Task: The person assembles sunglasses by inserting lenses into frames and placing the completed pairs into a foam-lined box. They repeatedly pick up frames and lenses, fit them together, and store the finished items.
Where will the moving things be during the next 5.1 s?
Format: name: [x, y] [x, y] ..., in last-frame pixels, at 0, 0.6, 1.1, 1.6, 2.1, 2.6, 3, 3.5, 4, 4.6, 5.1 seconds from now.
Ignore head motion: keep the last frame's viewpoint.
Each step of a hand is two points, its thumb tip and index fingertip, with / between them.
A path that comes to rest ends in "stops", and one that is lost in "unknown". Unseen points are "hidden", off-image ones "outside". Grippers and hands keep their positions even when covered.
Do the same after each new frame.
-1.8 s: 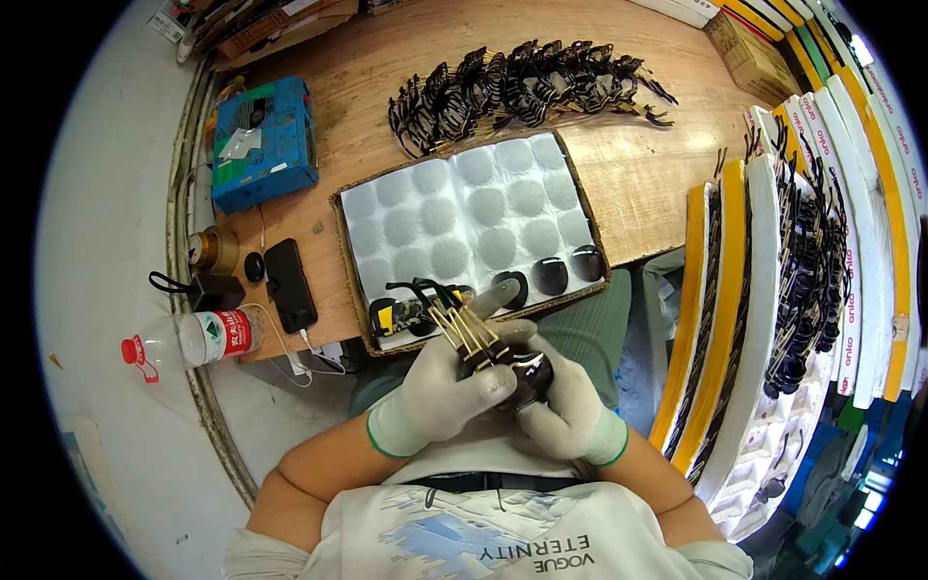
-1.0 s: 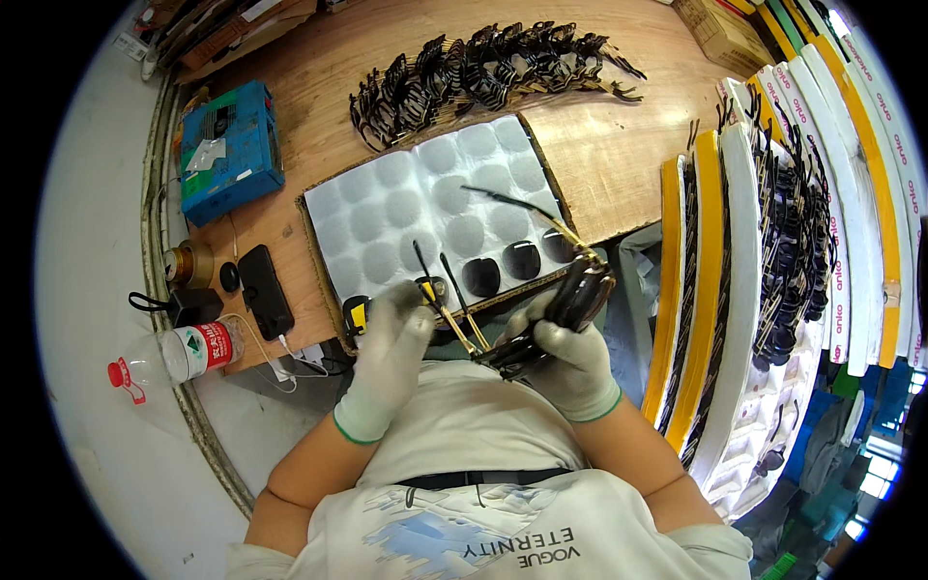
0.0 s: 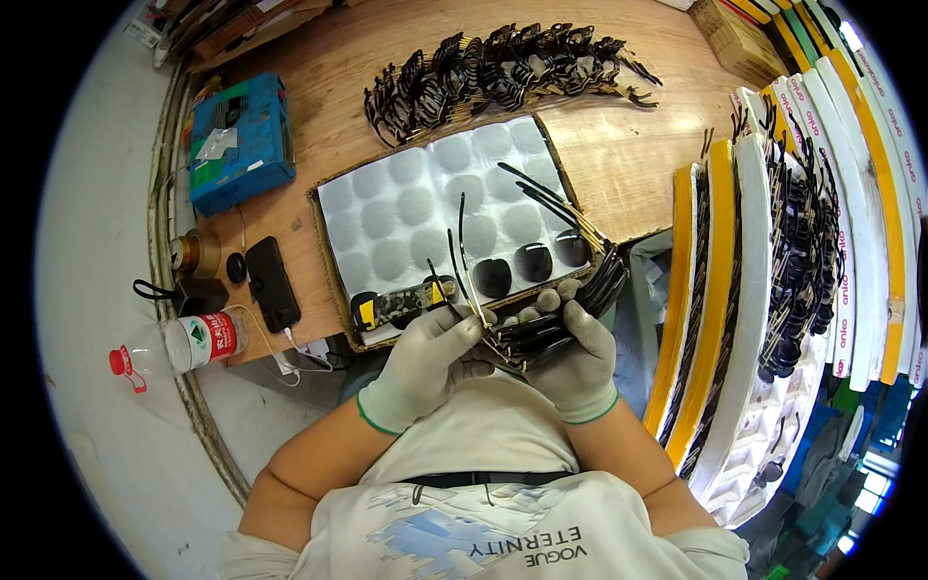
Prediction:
bunch of black and gold sunglasses: [558, 322] [518, 379] [536, 421] [793, 395] [794, 345] [807, 352] stops
left hand: [474, 316]/[492, 316] [501, 397]/[518, 327] [486, 396]/[554, 351] [608, 398]/[599, 385] [618, 389]/[611, 376] [607, 386]/[602, 374] [588, 379]/[588, 371] [582, 375]/[577, 369] [578, 372]/[576, 366] [573, 369]/[570, 359] [577, 374]/[575, 365]
right hand: [577, 308]/[568, 285] [508, 419]/[480, 387] [561, 448]/[552, 412] [788, 396]/[802, 381] [796, 358]/[797, 341] [814, 376]/[823, 353] [797, 358]/[838, 350] [783, 350]/[827, 336] [813, 366]/[806, 367] [820, 361]/[815, 362] [799, 311]/[832, 318]

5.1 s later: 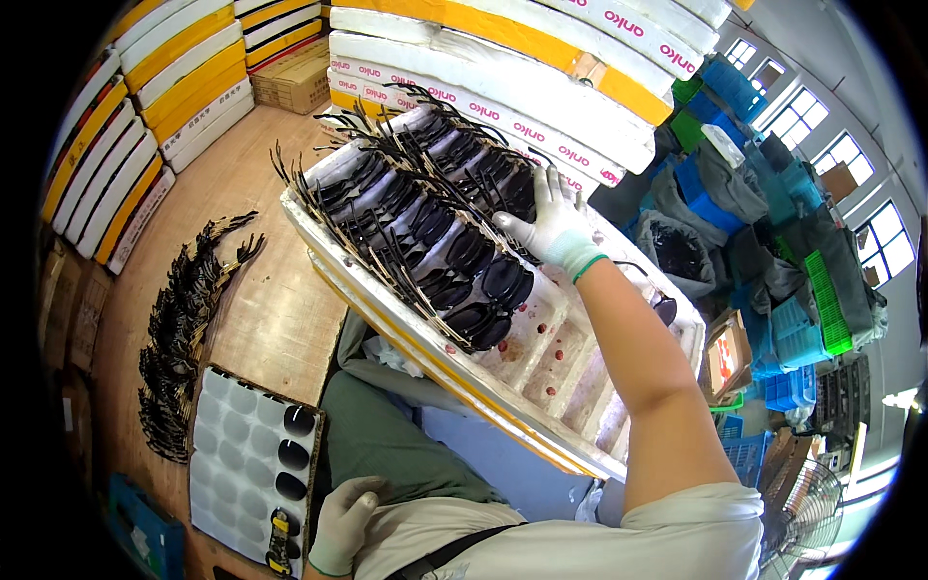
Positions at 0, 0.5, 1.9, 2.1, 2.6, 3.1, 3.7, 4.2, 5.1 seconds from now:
yellow and camouflage utility knife: [280, 539] [280, 539] [280, 539] [280, 539] [282, 545] [242, 525] stops
dark sunglass lens: hidden hidden [287, 520] [287, 520] [287, 520] [287, 520] [292, 517] [281, 361] [305, 359]
left hand: [374, 498]/[382, 483] [373, 496]/[382, 486] [392, 524]/[394, 504] [393, 535]/[388, 512] outside outside outside outside [172, 435]/[183, 439]
right hand: [499, 218]/[546, 166] [664, 262]/[676, 239] [689, 318]/[704, 296] [351, 461]/[333, 413] [295, 531]/[282, 522] [254, 508]/[244, 497] [304, 514]/[290, 493] [289, 349]/[292, 350] [309, 360]/[321, 362]

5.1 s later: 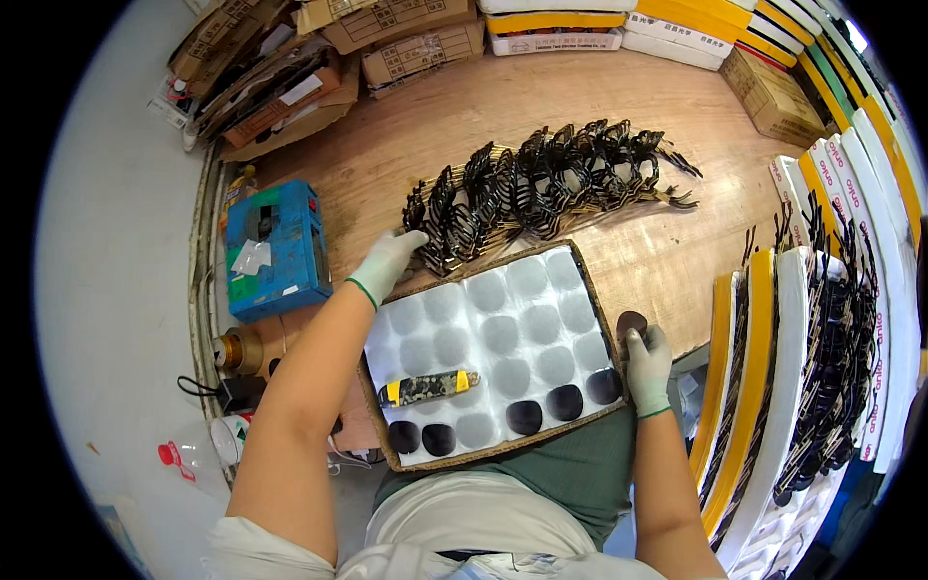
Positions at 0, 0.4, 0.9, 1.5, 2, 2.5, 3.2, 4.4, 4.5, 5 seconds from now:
dark sunglass lens: [631, 326] [621, 290] [627, 360] [425, 512] [408, 519] [404, 515] [403, 516] [603, 474] [596, 485] [542, 515]
black and gold sunglasses frame: [412, 232] [355, 222] [354, 459] [424, 504] [408, 512] [406, 509] [406, 512] [609, 440] [597, 451] [534, 486]
dark sunglass lens: [523, 416] [523, 416] [523, 416] [523, 416] [523, 416] [523, 416] [523, 416] [518, 408] [516, 407] [474, 507]
left hand: [423, 231]/[426, 241] [353, 204]/[354, 211] [351, 479]/[358, 465] [413, 532]/[431, 513] [394, 537]/[412, 528] [389, 535]/[407, 521] [390, 532]/[404, 514] [509, 428]/[502, 391] [508, 424]/[497, 391] [465, 506]/[453, 478]
right hand: [631, 330]/[633, 340] [618, 297]/[621, 307] [629, 374]/[635, 371] [450, 510]/[445, 492] [429, 522]/[420, 518] [430, 521]/[422, 517] [420, 535]/[427, 527] [592, 498]/[626, 419] [584, 508]/[616, 420] [502, 569]/[543, 449]

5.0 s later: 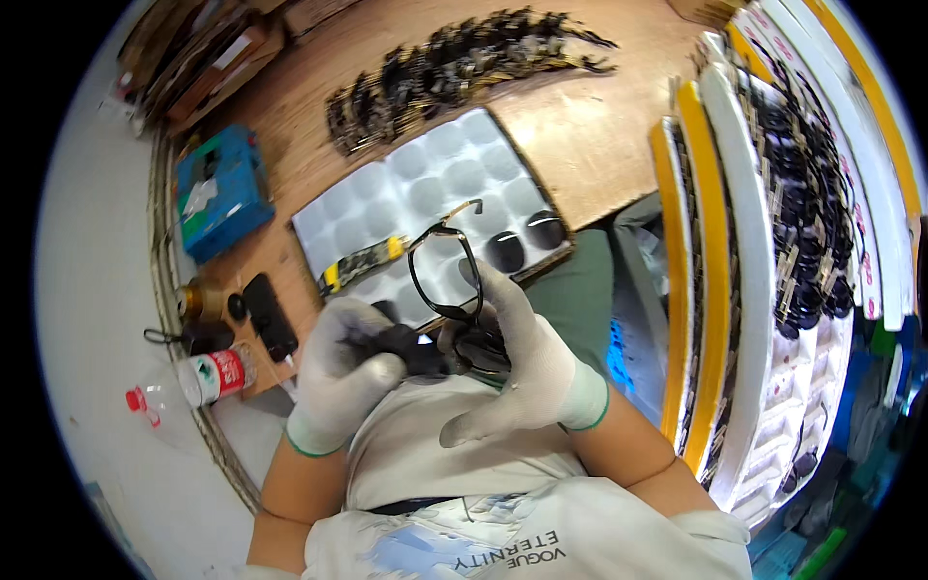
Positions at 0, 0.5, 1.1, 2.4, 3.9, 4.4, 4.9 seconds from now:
black and gold sunglasses frame: [464, 310] [383, 381] [388, 374] [391, 371] [412, 376] [584, 154] [585, 154]
dark sunglass lens: [399, 345] [406, 383] [408, 377] [405, 375] [424, 382] [575, 148] [564, 143]
left hand: [396, 355]/[379, 323] [354, 398]/[379, 370] [369, 390]/[384, 370] [372, 381]/[391, 373] [402, 395]/[401, 383] [389, 169]/[327, 124] [388, 143]/[333, 121]
right hand: [454, 440]/[466, 263] [417, 414]/[397, 396] [424, 403]/[409, 401] [429, 395]/[412, 397] [441, 416]/[425, 388] [592, 169]/[598, 164] [543, 36]/[577, 37]

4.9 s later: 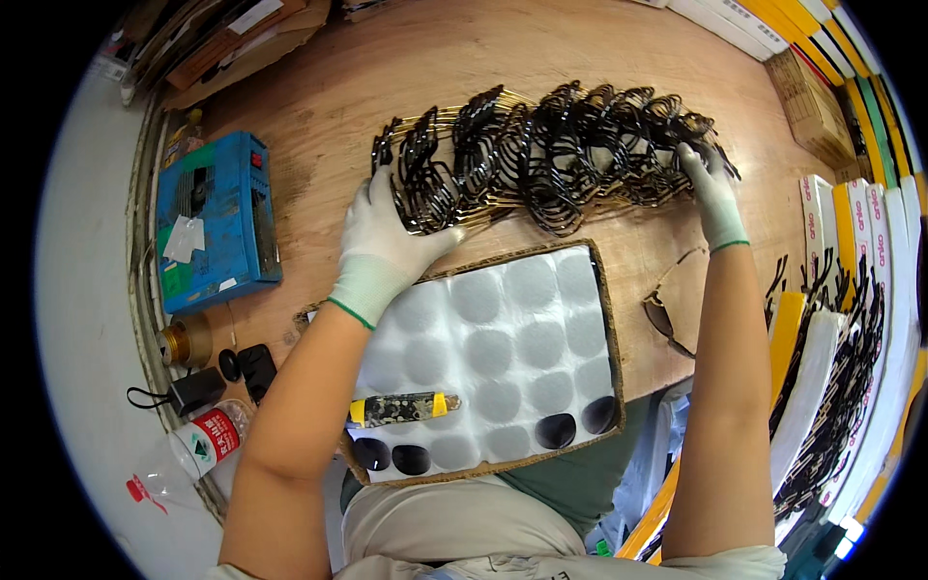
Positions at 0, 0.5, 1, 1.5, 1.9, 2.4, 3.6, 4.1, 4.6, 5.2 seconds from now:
pile of black and gold frames: [544, 152] [456, 162] [472, 144] stops
black and gold sunglasses frame: hidden hidden [268, 226] [348, 534] [395, 549] [396, 557] [460, 551] [692, 486] [644, 537] [458, 574]
dark sunglass lens: [410, 458] [410, 458] [410, 461] [442, 504] [403, 545] [397, 553] [452, 544] [672, 513] [622, 554] hidden
dark sunglass lens: [555, 431] [555, 431] [555, 431] [555, 431] [555, 431] [555, 431] [555, 431] [559, 426] [540, 515] outside
left hand: [449, 234]/[377, 170] [329, 224]/[303, 208] [280, 214]/[288, 214] [347, 552]/[352, 532] [387, 566]/[394, 544] outside/[393, 562] [456, 576]/[450, 546] [555, 436]/[548, 398] [538, 516]/[534, 491] outside/[440, 565]
right hand: [680, 146]/[704, 145] [574, 145]/[621, 127] [432, 468]/[430, 449] [439, 519]/[448, 504] [426, 561]/[422, 540] [420, 565]/[415, 557] [473, 568]/[489, 533] [660, 553]/[669, 500] [593, 562]/[630, 527] outside/[453, 573]

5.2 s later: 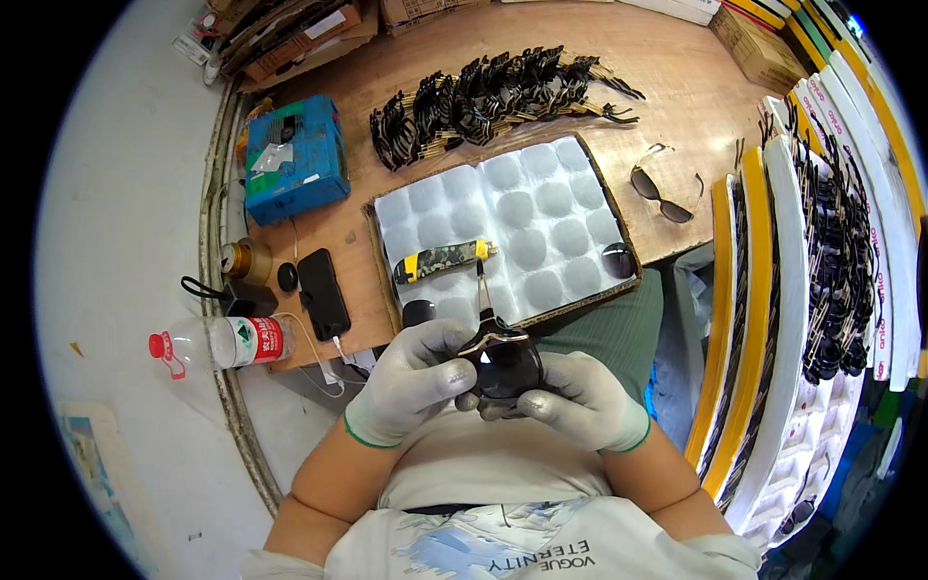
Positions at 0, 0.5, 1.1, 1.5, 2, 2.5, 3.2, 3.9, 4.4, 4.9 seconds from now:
black and gold sunglasses frame: [502, 358] [504, 358] [502, 354] [502, 368] [501, 355] [500, 359] [500, 370] [497, 382] [499, 370] [555, 279]
dark sunglass lens: [506, 367] [508, 367] [506, 361] [506, 376] [505, 363] [504, 367] [504, 377] [502, 388] [503, 376] hidden
left hand: [467, 369]/[482, 345] [475, 373]/[484, 360] [476, 368]/[487, 357] [472, 386]/[493, 371] [473, 369]/[490, 351] [465, 370]/[484, 354] [471, 393]/[488, 378] [473, 409]/[477, 397] [479, 402]/[476, 370] [461, 336]/[462, 311]
right hand: [524, 398]/[496, 382] [531, 386]/[505, 388] [530, 384]/[508, 381] [535, 393]/[503, 391] [530, 382]/[500, 379] [528, 385]/[496, 382] [527, 393]/[504, 396] [514, 413]/[490, 400] [496, 406]/[494, 377] [580, 303]/[579, 271]

